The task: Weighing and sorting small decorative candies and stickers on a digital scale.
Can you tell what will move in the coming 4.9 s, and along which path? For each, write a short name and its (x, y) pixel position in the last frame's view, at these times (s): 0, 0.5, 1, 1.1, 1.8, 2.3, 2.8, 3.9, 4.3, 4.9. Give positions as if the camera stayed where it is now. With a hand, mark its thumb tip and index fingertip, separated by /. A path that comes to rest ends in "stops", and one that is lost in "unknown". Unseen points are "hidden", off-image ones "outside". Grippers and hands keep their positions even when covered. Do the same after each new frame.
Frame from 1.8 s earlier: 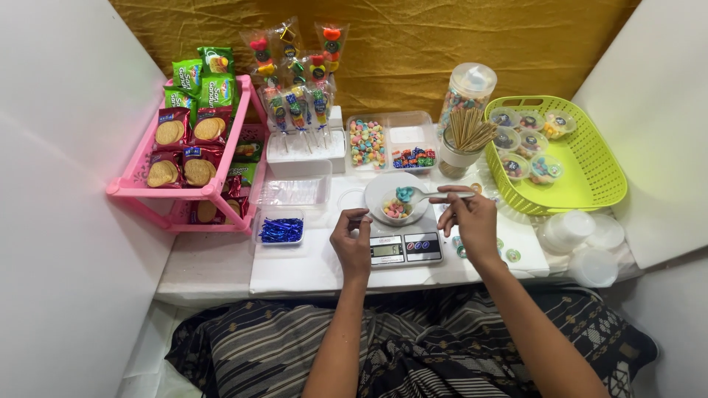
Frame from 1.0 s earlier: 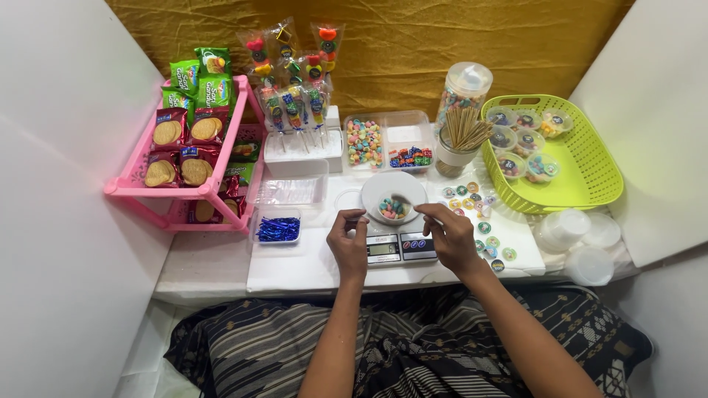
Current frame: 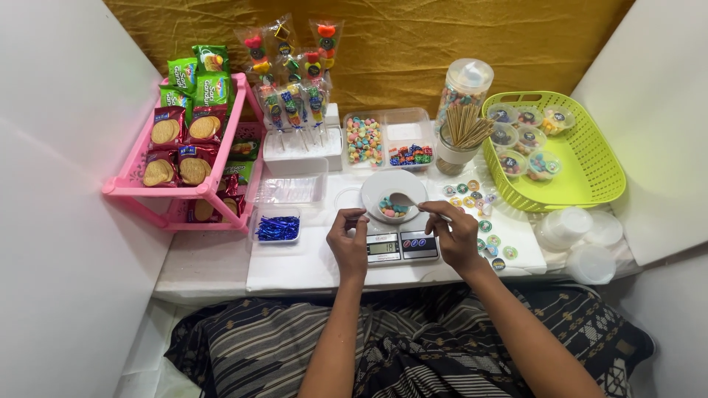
clear plastic spoon: (412, 203) (419, 171) (375, 140) (369, 135) (379, 149) (385, 152) (399, 159) (417, 199) (405, 202) (411, 203)
right hand: (435, 208)/(418, 206) (436, 177)/(422, 172) (371, 147)/(368, 150) (373, 141)/(371, 145) (387, 141)/(380, 147) (396, 144)/(387, 146) (434, 147)/(422, 146) (432, 210)/(420, 203) (426, 214)/(411, 208) (434, 217)/(416, 208)

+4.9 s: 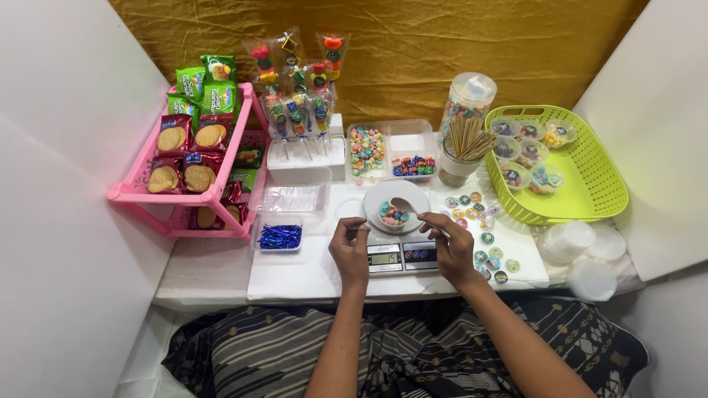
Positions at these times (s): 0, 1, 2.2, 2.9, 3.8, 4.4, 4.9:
clear plastic spoon: (413, 211) (408, 214) (381, 157) (383, 157) (417, 205) (416, 209) (413, 216)
right hand: (436, 225)/(418, 216) (430, 229)/(414, 220) (389, 150)/(384, 156) (400, 145)/(386, 151) (441, 206)/(422, 204) (438, 226)/(421, 217) (436, 237)/(420, 223)

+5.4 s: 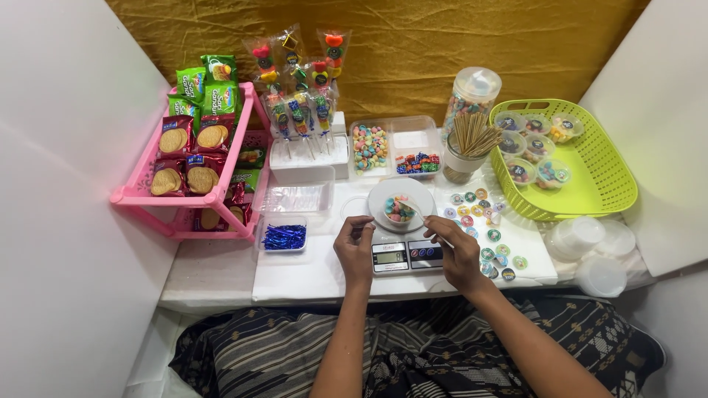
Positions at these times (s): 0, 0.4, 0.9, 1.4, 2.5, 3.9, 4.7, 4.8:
clear plastic spoon: (417, 214) (420, 213) (417, 213) (419, 210) (387, 168) stops
small clear cup of pastel candies: (399, 210) (399, 210) (399, 210) (399, 210) (399, 210) (393, 223) (403, 230) (401, 231)
clear round cup lid: (355, 208) (355, 208) (355, 208) (355, 208) (355, 208) (391, 219) (403, 227) (402, 227)
left hand: (371, 226)/(375, 221) (371, 226)/(375, 220) (372, 227)/(375, 221) (371, 227)/(374, 222) (368, 228)/(372, 219) (390, 241)/(397, 215) (407, 246)/(397, 219) (407, 245)/(397, 219)
right hand: (440, 232)/(423, 221) (445, 232)/(427, 219) (438, 233)/(421, 223) (441, 228)/(425, 216) (413, 162)/(426, 138) (394, 242)/(392, 201) (400, 238)/(401, 214) (400, 236)/(403, 219)

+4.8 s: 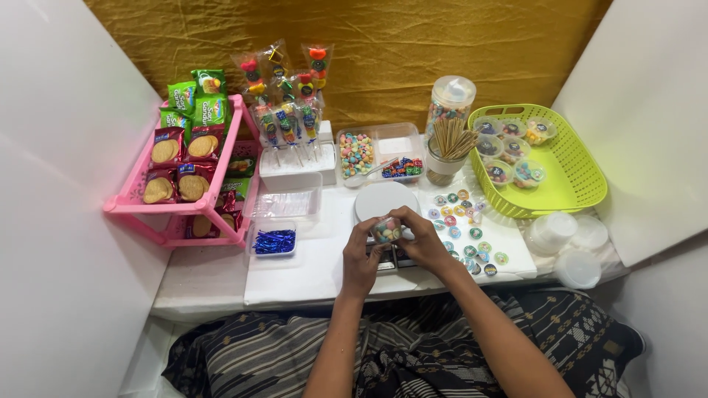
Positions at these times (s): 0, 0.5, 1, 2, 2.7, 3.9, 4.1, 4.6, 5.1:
small clear cup of pastel candies: (386, 231) (386, 230) (384, 229) (381, 222) (380, 204) stops
clear round cup lid: (386, 228) (386, 227) (383, 226) (381, 217) (380, 201) stops
left hand: (391, 245)/(381, 220) (390, 239)/(381, 220) (389, 238)/(380, 216) (374, 234)/(376, 210) (348, 229)/(343, 204) (333, 223)/(351, 207) (335, 222)/(354, 208) (337, 221)/(359, 212) (339, 221)/(359, 212)
right hand: (385, 237)/(388, 220) (388, 236)/(389, 223) (385, 241)/(381, 216) (382, 234)/(380, 213) (409, 207)/(401, 191) (481, 248)/(473, 241) (494, 245)/(488, 241) (482, 235)/(486, 235) (479, 235)/(484, 227)

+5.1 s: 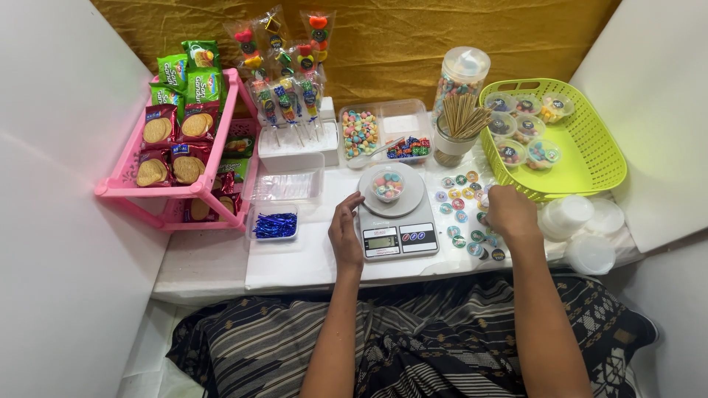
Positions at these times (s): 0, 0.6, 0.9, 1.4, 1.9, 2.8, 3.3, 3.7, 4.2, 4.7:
round green sticker: hidden hidden hidden hidden hidden hidden hidden (483, 188) (430, 187) (412, 192)
left hand: (344, 206)/(365, 197) (344, 207)/(365, 199) (344, 207)/(365, 199) (345, 207)/(364, 200) (345, 208)/(364, 202) (346, 208)/(365, 201) (347, 208)/(364, 202) (352, 210)/(363, 200) (393, 221)/(386, 192) (396, 225)/(395, 204)
right hand: (490, 220)/(495, 211) (496, 234)/(494, 227) (498, 239)/(495, 230) (499, 235)/(494, 229) (494, 227)/(495, 226) (493, 229)/(497, 231) (496, 224)/(500, 229) (475, 190)/(481, 186) (439, 189)/(435, 179) (415, 195)/(414, 178)

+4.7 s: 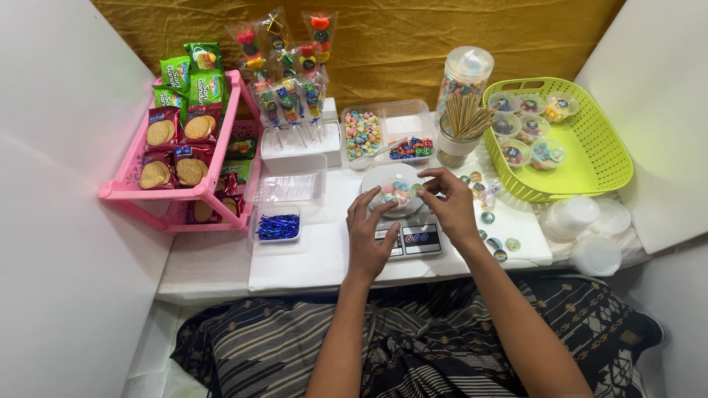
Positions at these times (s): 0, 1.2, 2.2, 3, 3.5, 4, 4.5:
round green sticker: (416, 190) (402, 198) stops
left hand: (400, 223)/(399, 203) (402, 232)/(407, 215) (402, 230)/(409, 215) (396, 224)/(408, 212) (396, 222)/(403, 204) stops
right hand: (419, 194)/(418, 177) (406, 197)/(405, 195) (406, 198)/(405, 195) (402, 198)/(399, 196) (407, 209)/(399, 196) (406, 210)/(399, 195) (406, 209)/(399, 188)

